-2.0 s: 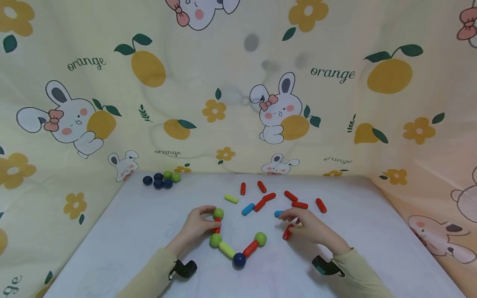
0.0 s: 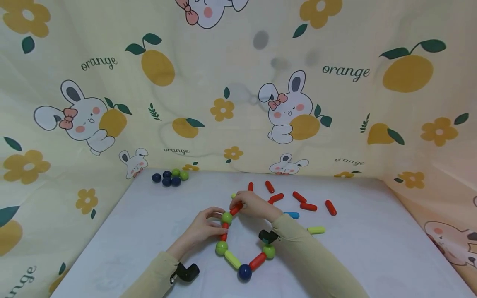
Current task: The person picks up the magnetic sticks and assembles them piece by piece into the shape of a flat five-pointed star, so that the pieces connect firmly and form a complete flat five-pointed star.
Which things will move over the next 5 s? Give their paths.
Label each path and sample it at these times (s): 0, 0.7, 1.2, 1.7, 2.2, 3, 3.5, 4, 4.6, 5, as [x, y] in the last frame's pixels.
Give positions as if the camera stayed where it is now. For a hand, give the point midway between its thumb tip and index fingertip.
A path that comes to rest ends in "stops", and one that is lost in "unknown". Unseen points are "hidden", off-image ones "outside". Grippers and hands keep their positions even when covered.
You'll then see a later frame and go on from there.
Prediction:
magnetic stick and ball assembly: [240, 255] [238, 255] [236, 253] [244, 247] [245, 244] [243, 247] stops
red magnetic stick: [236, 209] [231, 212] [226, 211] [219, 216] [218, 221] stops
left hand: [231, 220] [229, 219] [225, 218] [223, 220] [222, 225] [222, 228] [221, 228] [220, 226] [194, 199] [171, 178]
right hand: [238, 209] [252, 215] [263, 238] [267, 226] [266, 215] [239, 220] [226, 228] stops

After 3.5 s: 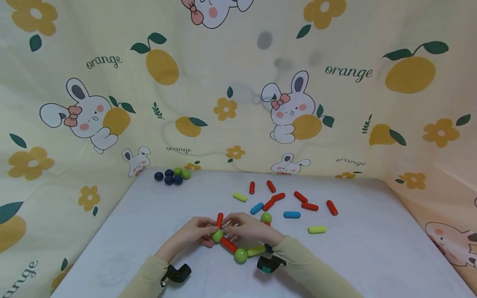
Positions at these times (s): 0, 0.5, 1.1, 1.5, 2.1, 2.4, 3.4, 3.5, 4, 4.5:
dark blue magnetic ball: [169, 180] [169, 180] [169, 180] [169, 180] [169, 180] [169, 180] [165, 190] [168, 193] [203, 208] [215, 209]
left hand: [223, 226] [221, 224] [196, 197] [173, 176] [167, 168] [168, 170] [173, 187] [175, 190] [210, 204] [221, 204]

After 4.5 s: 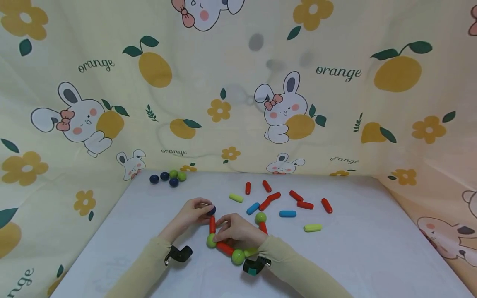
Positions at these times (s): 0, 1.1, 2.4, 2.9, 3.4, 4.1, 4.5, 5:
red magnetic stick: [212, 225] [214, 225] [225, 221] [227, 220] [227, 220] [228, 220] stops
dark blue magnetic ball: [211, 210] [214, 213] [232, 212] [234, 211] [234, 211] stops
lime green magnetic stick: [313, 228] [313, 228] [313, 228] [311, 226] [278, 214] [250, 219] stops
left hand: [217, 205] [221, 216] [234, 214] [235, 214] [236, 213] [238, 214] [240, 213] [245, 211]
right hand: [220, 232] [254, 204] [296, 213] [309, 226] [277, 213] [251, 216] [250, 216] [262, 213]

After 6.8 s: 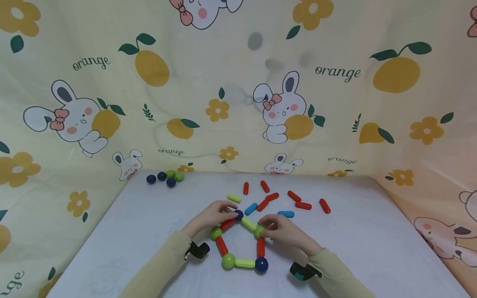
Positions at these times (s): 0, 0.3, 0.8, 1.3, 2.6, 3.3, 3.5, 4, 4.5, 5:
magnetic stick and ball assembly: [240, 243] [240, 243] [240, 242] [233, 238] [229, 233] [217, 229] [216, 230] [217, 231] stops
red magnetic stick: [227, 224] [227, 224] [227, 223] [220, 222] [218, 217] [206, 216] [205, 216] [204, 218] stops
dark blue magnetic ball: [238, 214] [237, 216] [237, 216] [232, 216] [229, 209] [215, 208] [215, 207] [213, 209] stops
lime green magnetic stick: [249, 223] [249, 224] [249, 224] [244, 222] [240, 217] [227, 214] stops
left hand: [242, 211] [228, 215] [228, 232] [220, 229] [218, 225] [206, 223] [204, 223] [205, 226] [207, 228] [204, 225]
right hand: [262, 228] [259, 227] [257, 228] [254, 224] [254, 207] [253, 206] [253, 207] [257, 211] [254, 216] [268, 210]

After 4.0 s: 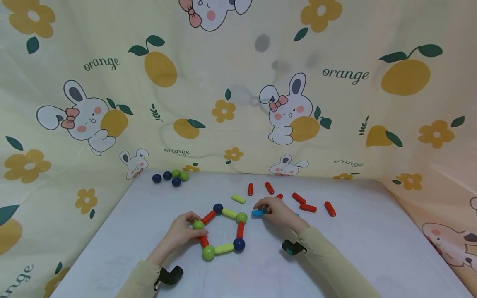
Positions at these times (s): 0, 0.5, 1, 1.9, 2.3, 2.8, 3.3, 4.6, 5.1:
magnetic stick and ball assembly: [221, 231] [223, 233] [223, 233] [223, 233] [224, 232] [224, 233] [225, 234] [228, 241] [236, 244]
red magnetic stick: [209, 218] [210, 220] [209, 220] [209, 219] [210, 220] [210, 220] [209, 222] [208, 239] [217, 252]
dark blue magnetic ball: [218, 209] [217, 210] [217, 211] [218, 210] [218, 210] [218, 210] [218, 212] [210, 225] [211, 239]
lime green magnetic stick: [230, 214] [230, 214] [230, 214] [230, 214] [230, 214] [230, 214] [230, 214] [223, 221] [222, 229]
light blue magnetic stick: [259, 213] [255, 218] [256, 219] [256, 218] [256, 219] [255, 219] [256, 217] [249, 213] [240, 210]
light blue magnetic stick: [293, 215] [293, 215] [291, 216] [288, 217] [275, 221] [259, 237] [258, 237] [255, 228] [252, 220]
right hand: [261, 212] [258, 217] [273, 211] [291, 216] [278, 220] [260, 236] [261, 234] [259, 239] [262, 226]

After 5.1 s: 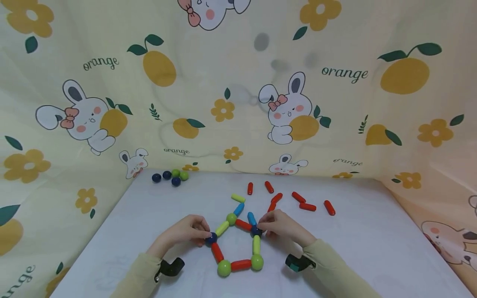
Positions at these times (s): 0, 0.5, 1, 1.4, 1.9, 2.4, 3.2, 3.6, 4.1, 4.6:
magnetic stick and ball assembly: [236, 243] [243, 247] [245, 246] [244, 246] [245, 246] [246, 246] [260, 245] stops
red magnetic stick: [217, 252] [228, 262] [230, 261] [230, 261] [229, 261] [231, 262] [264, 266] stops
dark blue magnetic ball: [211, 238] [217, 248] [219, 248] [219, 248] [219, 248] [220, 249] [247, 266] stops
lime green magnetic stick: [222, 228] [226, 235] [226, 234] [227, 235] [226, 234] [226, 236] [241, 250] stops
light blue magnetic stick: [239, 209] [238, 212] [237, 211] [237, 212] [237, 211] [236, 212] [229, 225] stops
left hand: [215, 232] [223, 242] [224, 243] [224, 243] [224, 241] [226, 240] [241, 249] [222, 218] [175, 166] [176, 170]
right hand: [261, 225] [256, 217] [258, 213] [259, 213] [267, 217] [275, 247] [286, 230] stops

